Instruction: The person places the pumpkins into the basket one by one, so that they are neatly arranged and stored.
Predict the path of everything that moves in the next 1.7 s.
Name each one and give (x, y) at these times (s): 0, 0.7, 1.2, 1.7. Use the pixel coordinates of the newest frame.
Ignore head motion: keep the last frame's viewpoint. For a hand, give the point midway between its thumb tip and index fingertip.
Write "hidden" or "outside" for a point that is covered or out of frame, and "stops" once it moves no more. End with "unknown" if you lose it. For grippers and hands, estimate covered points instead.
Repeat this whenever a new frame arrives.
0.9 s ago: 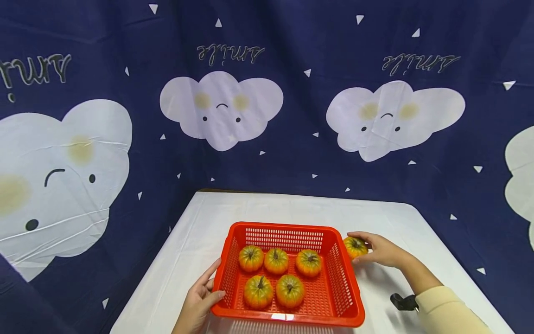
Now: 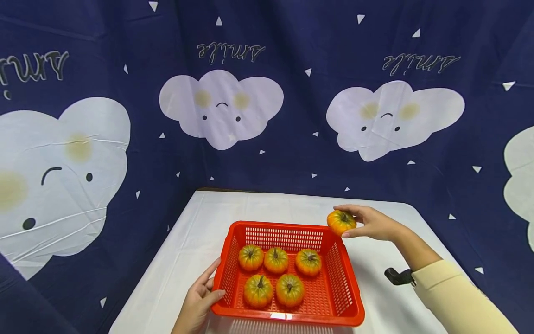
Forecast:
small orange pumpkin: (341, 222) (314, 253) (313, 276) (318, 287)
right hand: (340, 223) (313, 253) (312, 278) (317, 292)

